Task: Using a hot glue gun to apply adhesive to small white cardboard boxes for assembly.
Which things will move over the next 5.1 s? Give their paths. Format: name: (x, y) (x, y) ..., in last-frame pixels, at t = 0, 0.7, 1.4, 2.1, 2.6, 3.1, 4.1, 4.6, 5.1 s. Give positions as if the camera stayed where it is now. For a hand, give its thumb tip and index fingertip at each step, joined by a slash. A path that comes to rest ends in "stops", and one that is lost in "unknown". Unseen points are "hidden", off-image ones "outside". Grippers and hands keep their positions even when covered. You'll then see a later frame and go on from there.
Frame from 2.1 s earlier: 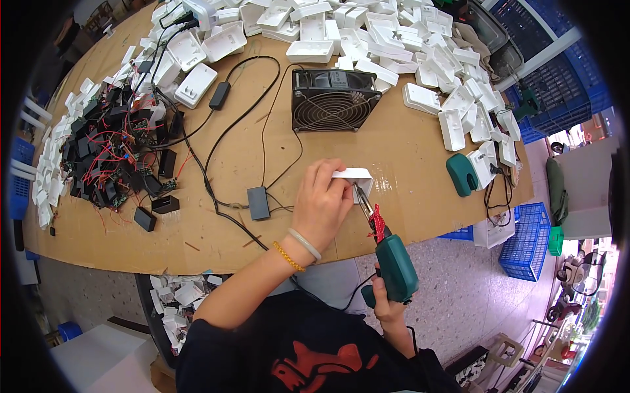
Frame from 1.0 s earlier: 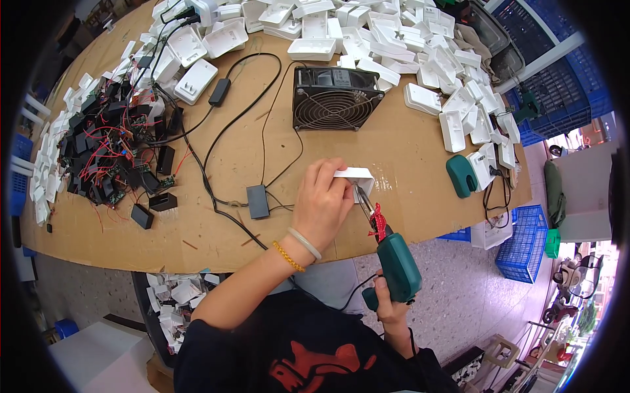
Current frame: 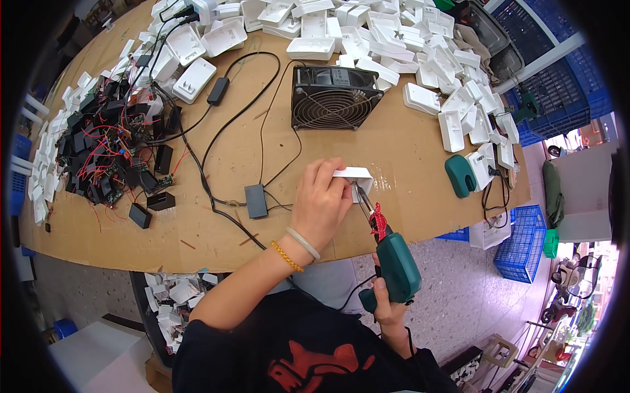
green soldering gun: (398, 264) (419, 282) (400, 264) (400, 264) (400, 263) (400, 262) (410, 276) (433, 254) (431, 232)
right hand: (376, 278)/(380, 271) (397, 298)/(403, 264) (379, 281)/(388, 257) (380, 282)/(391, 255) (380, 279)/(384, 262) (378, 278)/(381, 263) (387, 293)/(395, 267) (416, 267)/(413, 237) (421, 244)/(408, 223)

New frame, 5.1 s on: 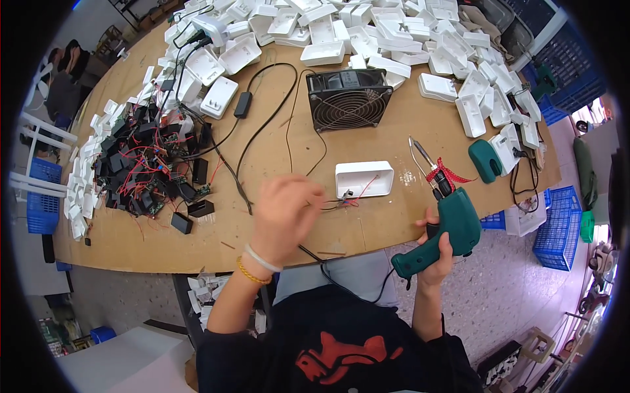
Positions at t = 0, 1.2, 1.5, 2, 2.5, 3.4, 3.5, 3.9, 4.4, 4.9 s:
green soldering gun: (458, 220) (444, 203) (431, 186) (462, 204) (422, 199) (427, 265) (427, 265) (431, 261) stops
white plastic housing: (363, 180) (363, 180) (363, 180) (360, 184) (375, 184) (394, 181) stops
left hand: (309, 195)/(308, 180) (373, 193)/(372, 186) (373, 203)/(377, 196) (361, 196)/(360, 190) (367, 192)/(362, 188) (381, 185)/(383, 182) stops
right hand: (448, 233)/(435, 213) (401, 214)/(415, 194) (397, 200)/(406, 188) (417, 214)/(429, 198) (387, 209)/(397, 193) (402, 278)/(409, 263) (403, 277)/(410, 262) (403, 272)/(408, 261) (407, 271)/(412, 259) (410, 275)/(414, 260)

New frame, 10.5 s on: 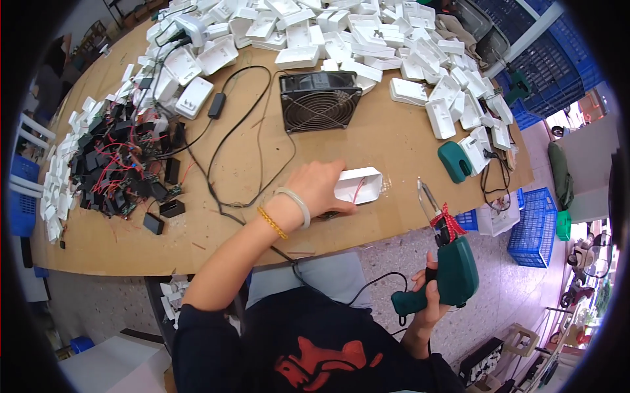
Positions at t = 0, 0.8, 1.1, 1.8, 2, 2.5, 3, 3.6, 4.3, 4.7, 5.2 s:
green soldering gun: (456, 270) (454, 186) (455, 180) (446, 182) (441, 185) (451, 176) (450, 175) (444, 181) (428, 237) (379, 260) (386, 253)
white plastic housing: (357, 186) (194, 311) hidden hidden hidden hidden hidden hidden hidden hidden hidden
white plastic housing: (194, 97) (194, 97) (194, 97) (304, 151) (339, 170) (333, 172) (333, 172) (333, 172) (333, 171) (340, 169) (342, 169)
black module with wired circuit board: (172, 208) (172, 208) (172, 208) (172, 208) (172, 208) (172, 208) (191, 226) (209, 241) (253, 227) (259, 224) (259, 224)
left hand: (351, 208)/(337, 174) (185, 314)/(167, 307) (200, 114)/(197, 113) (322, 192)/(321, 153) (356, 193)/(340, 150) (257, 191)/(225, 162) (183, 229)/(192, 207) (254, 188)/(249, 183) (328, 177)/(327, 176) (333, 179)/(331, 176) (337, 176)/(333, 173)
right hand: (432, 283)/(433, 261) (442, 198)/(427, 184) (446, 195)/(432, 181) (431, 190)/(420, 180) (427, 193)/(415, 183) (435, 191)/(422, 178) (433, 189)/(419, 177) (429, 191)/(415, 179) (407, 254)/(402, 227) (358, 273)/(361, 264) (363, 268)/(369, 264)

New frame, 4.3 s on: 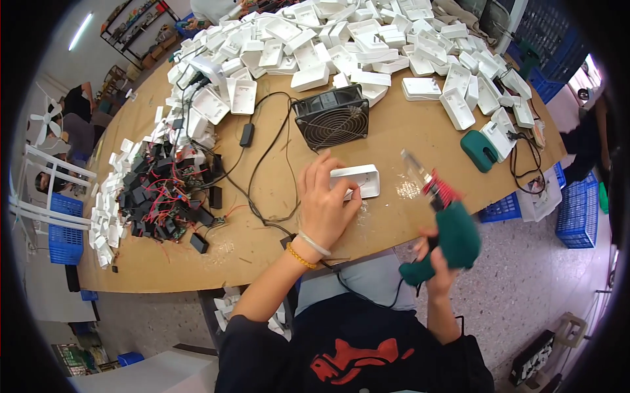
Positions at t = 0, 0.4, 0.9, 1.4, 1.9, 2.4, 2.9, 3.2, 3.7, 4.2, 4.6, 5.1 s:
green soldering gun: (457, 234) (412, 261) (418, 254) (417, 254) (418, 251) (421, 250) (424, 250) (425, 249) stops
left hand: (353, 188)/(351, 187) (360, 189)/(356, 187) (362, 186)/(358, 184) (364, 186)/(360, 186) (365, 189)/(361, 185) (366, 187)/(361, 182) stops
right hand: (436, 253)/(431, 227) (393, 276)/(396, 267) (397, 271)/(403, 266) (396, 270)/(402, 271) (397, 268)/(402, 269) (399, 268)/(403, 265) (403, 269)/(410, 245) (404, 269)/(409, 246) (405, 268)/(410, 248) (404, 270)/(409, 251) stops

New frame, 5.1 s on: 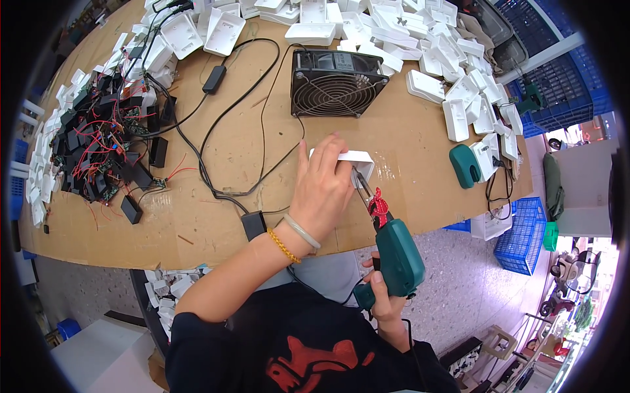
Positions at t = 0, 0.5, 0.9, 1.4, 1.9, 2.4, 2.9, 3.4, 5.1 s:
green soldering gun: (400, 255) (401, 254) (429, 265) (409, 259) (405, 253) (405, 252) (406, 253) (405, 252) (429, 271)
right hand: (372, 274)/(374, 255) (374, 273)/(378, 252) (401, 284)/(402, 253) (384, 281)/(387, 253) (380, 272)/(383, 247) (379, 271)/(384, 245) (382, 273)/(386, 247) (379, 271)/(383, 245) (403, 287)/(403, 257)

